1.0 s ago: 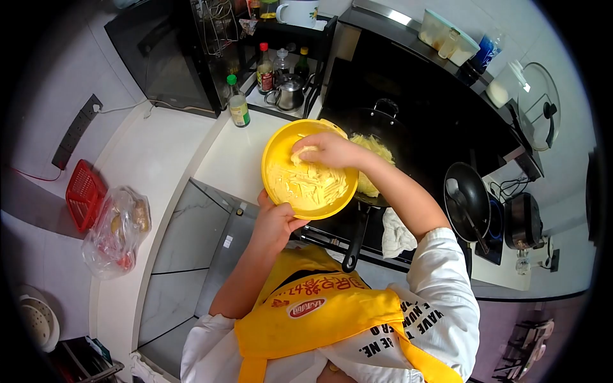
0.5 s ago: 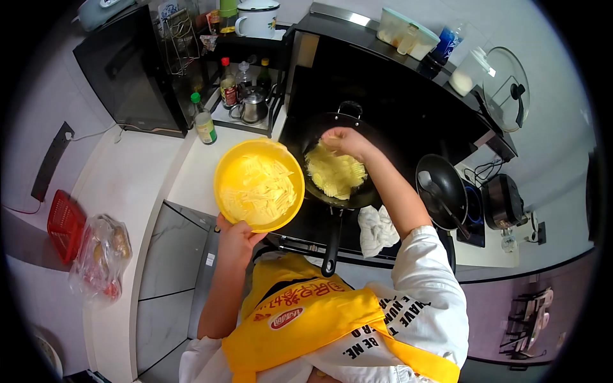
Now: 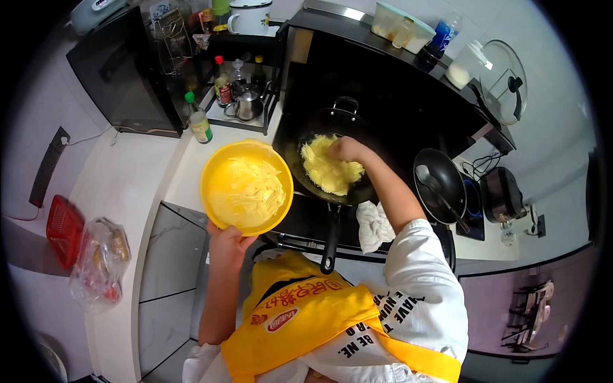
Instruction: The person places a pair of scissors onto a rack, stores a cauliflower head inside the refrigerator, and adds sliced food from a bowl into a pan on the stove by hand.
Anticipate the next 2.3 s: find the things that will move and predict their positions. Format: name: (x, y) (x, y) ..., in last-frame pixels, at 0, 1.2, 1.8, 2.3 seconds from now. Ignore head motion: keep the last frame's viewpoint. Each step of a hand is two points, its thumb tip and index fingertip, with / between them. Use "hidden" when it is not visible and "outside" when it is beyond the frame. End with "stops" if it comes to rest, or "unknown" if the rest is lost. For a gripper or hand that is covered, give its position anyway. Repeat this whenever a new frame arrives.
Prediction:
yellow plastic bowl: (246, 188) (267, 179) stops
heap of battered food slices: (251, 194) (261, 199) (273, 195) (258, 185)
left hand: (240, 229)/(222, 209) (255, 221)/(243, 197) (258, 217)/(241, 198) (256, 218)/(245, 194)
right hand: (332, 153)/(332, 152) (264, 200)/(249, 193) (267, 185)/(276, 173) (259, 161)/(258, 150)

